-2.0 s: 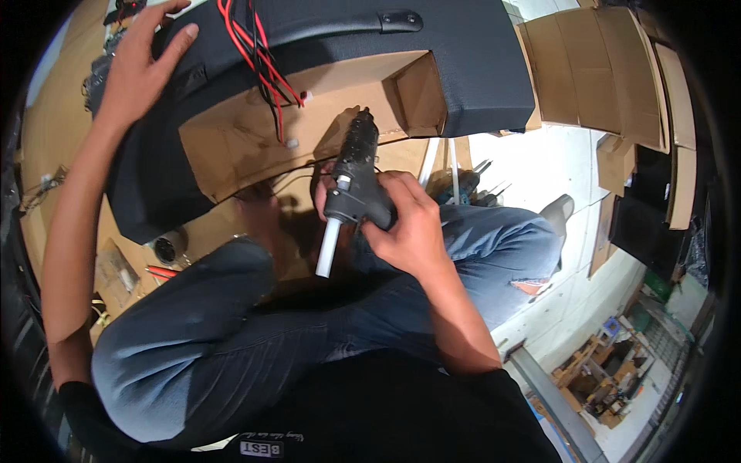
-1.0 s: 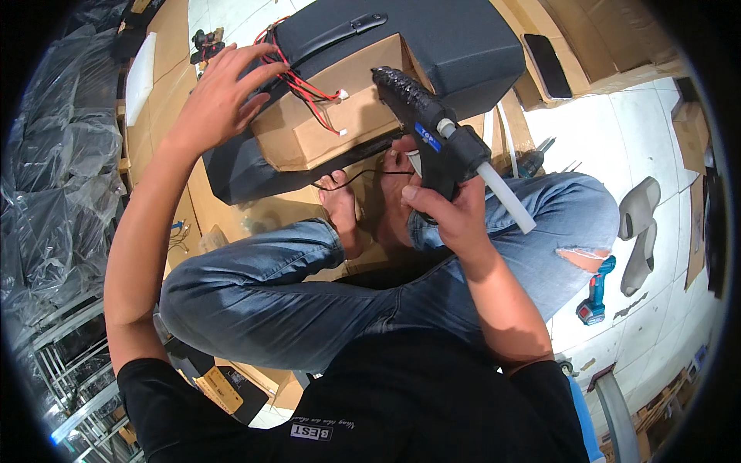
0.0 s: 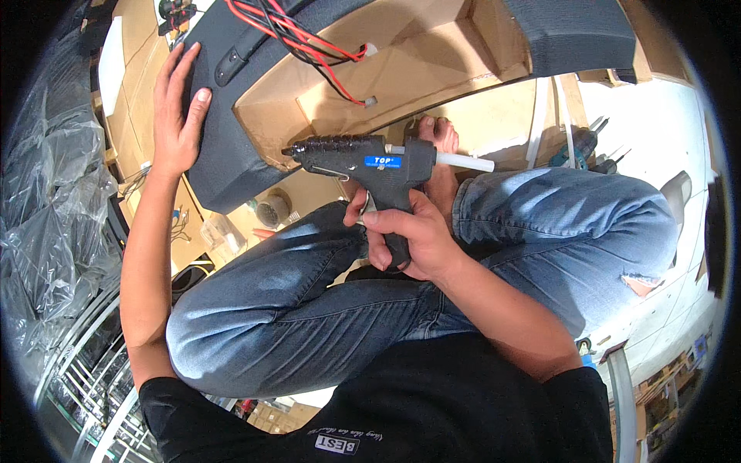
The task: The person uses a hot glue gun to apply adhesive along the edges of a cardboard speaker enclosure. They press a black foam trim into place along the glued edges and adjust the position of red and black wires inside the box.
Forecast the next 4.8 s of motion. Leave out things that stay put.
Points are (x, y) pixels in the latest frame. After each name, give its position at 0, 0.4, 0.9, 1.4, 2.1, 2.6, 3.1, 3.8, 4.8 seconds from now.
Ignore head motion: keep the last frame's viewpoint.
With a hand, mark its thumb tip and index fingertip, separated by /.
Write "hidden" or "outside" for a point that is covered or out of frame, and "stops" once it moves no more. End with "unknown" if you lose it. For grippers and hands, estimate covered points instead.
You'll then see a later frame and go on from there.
black hot glue gun: (382, 161) (380, 174) (379, 178) (379, 174) (369, 162) (375, 169) (373, 166) (395, 154) (359, 163)
right hand: (369, 217)/(355, 202) (372, 230)/(360, 209) (368, 233)/(361, 215) (368, 230)/(362, 211) (360, 224)/(352, 203) (361, 225)/(356, 205) (366, 225)/(360, 206) (382, 221)/(368, 196) (349, 228)/(339, 206)

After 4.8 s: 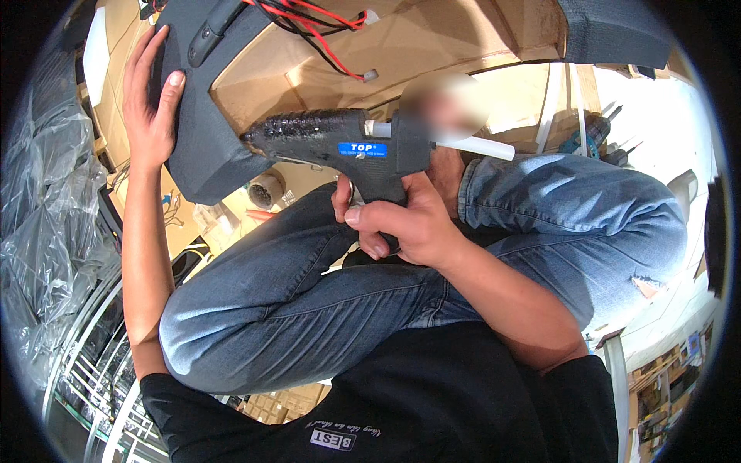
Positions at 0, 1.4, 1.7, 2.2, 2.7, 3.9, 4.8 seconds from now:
black hot glue gun: (361, 145) (339, 112) (330, 103) (323, 106) (332, 108) (349, 99) (349, 99)
right hand: (351, 219)/(339, 193) (324, 187)/(319, 172) (314, 177)/(311, 163) (302, 179)/(302, 161) (308, 182)/(295, 162) (327, 165)/(317, 149) (325, 161)/(319, 149)

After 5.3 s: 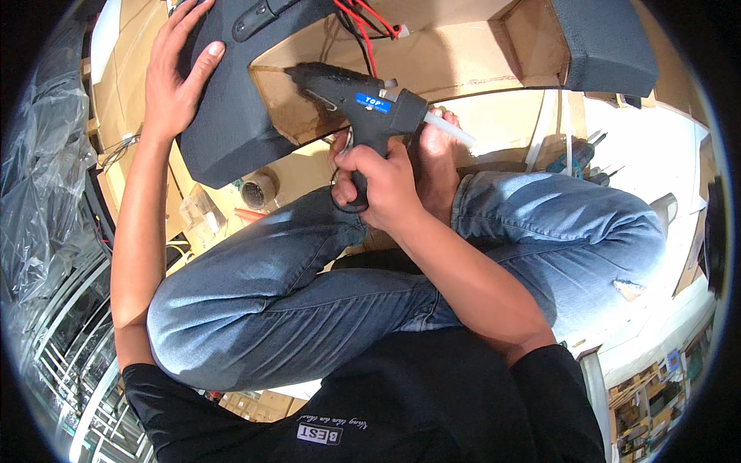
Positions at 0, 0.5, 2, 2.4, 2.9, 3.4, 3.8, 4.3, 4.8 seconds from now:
black hot glue gun: (370, 101) (362, 104) (358, 103) (362, 96) (371, 124) (393, 149) (492, 202) (516, 201) (525, 192)
red and black wire with yellow connector: (367, 52) (367, 52) (367, 52) (367, 52) (367, 52) (367, 52) (367, 52) (330, 78) (349, 223)
right hand: (341, 156)/(336, 147) (333, 165)/(326, 144) (335, 148)/(336, 143) (332, 149)/(336, 143) (350, 178)/(354, 162) (374, 203)/(381, 170) (459, 243)/(466, 205) (479, 241)/(487, 204) (484, 232)/(493, 202)

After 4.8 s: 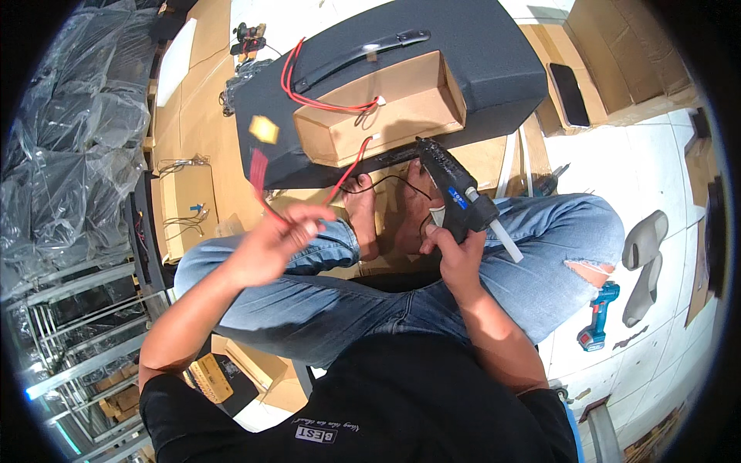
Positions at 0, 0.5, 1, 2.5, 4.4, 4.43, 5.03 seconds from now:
black hot glue gun: (462, 194) (522, 237) (504, 282) (478, 261) (459, 246) (458, 247) (390, 166)
bundle of red and black wires with white connectors: (296, 97) (296, 97) (296, 97) (317, 108) (325, 92) (328, 90) (344, 57)
red and black wire with yellow connector: (331, 198) (332, 226) (334, 191) (328, 181) stops
left hand: (316, 227)/(328, 216) (302, 287)/(305, 276) (269, 208)/(276, 213) (344, 115)/(348, 110) (309, 94)/(315, 83) (304, 89)/(311, 81) (318, 49)/(323, 44)
right hand: (432, 226)/(438, 205) (468, 266)/(473, 229) (447, 310)/(459, 263) (435, 287)/(437, 247) (426, 283)/(436, 254) (426, 281)/(437, 256) (416, 185)/(398, 154)

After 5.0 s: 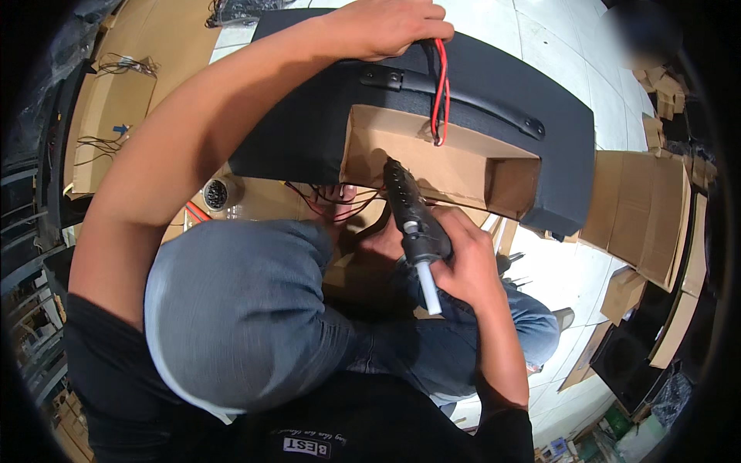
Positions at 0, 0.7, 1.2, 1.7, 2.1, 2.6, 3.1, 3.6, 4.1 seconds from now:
black hot glue gun: (415, 220) (388, 181) (397, 184) (386, 183) (386, 182) (388, 182) (424, 194) (445, 203) (431, 207)
bundle of red and black wires with white connectors: (441, 72) (444, 72) (447, 76) (442, 77) (441, 79) (438, 78) (442, 83) (445, 87) (453, 114)
left hand: (419, 37)/(430, 38) (423, 30)/(433, 30) (421, 29)/(434, 31) (422, 27)/(431, 29) (420, 26)/(427, 27) (415, 24)/(421, 24) (419, 24)/(427, 24) (420, 23)/(429, 24) (436, 35)/(444, 35)
right hand: (433, 254)/(432, 214) (422, 205)/(413, 168) (424, 201)/(426, 174) (411, 205)/(414, 176) (413, 201)/(416, 174) (424, 204)/(417, 170) (443, 220)/(451, 192) (451, 235)/(466, 206) (437, 237)/(456, 211)

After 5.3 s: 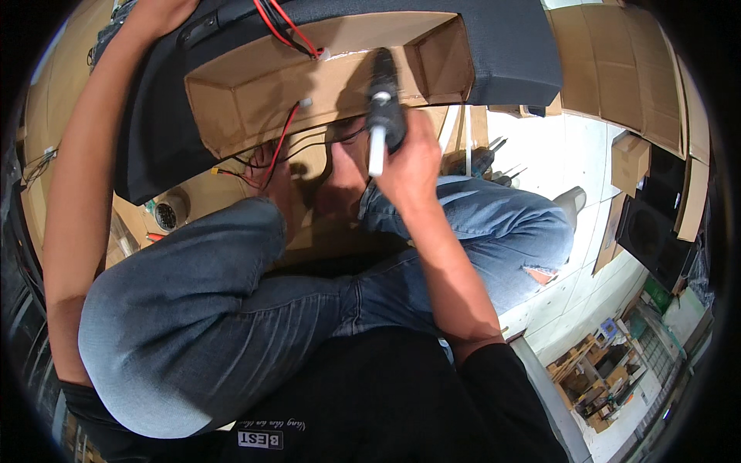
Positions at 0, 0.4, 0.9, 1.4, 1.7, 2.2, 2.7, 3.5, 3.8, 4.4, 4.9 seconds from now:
black hot glue gun: (384, 104) (391, 101) (398, 99) (382, 101) (394, 94) (387, 96) (349, 153) (382, 184) (400, 184) (413, 169) (438, 176)
bundle of red and black wires with white connectors: (278, 23) (269, 16) (257, 10) (254, 9) (253, 8) (253, 8) (276, 10) (290, 7) (231, 24) (279, 155) (311, 132)
left hand: outside outside outside outside outside outside outside outside (155, 15)/outside (269, 242)/(265, 218) (261, 18)/outside
right hand: (378, 143)/(399, 115) (387, 135)/(404, 120) (387, 133)/(409, 126) (376, 139)/(404, 111) (386, 134)/(411, 110) (383, 135)/(407, 112) (365, 187)/(364, 142) (362, 219)/(372, 195) (374, 217)/(383, 187) (387, 207)/(398, 168) (397, 203)/(405, 173)

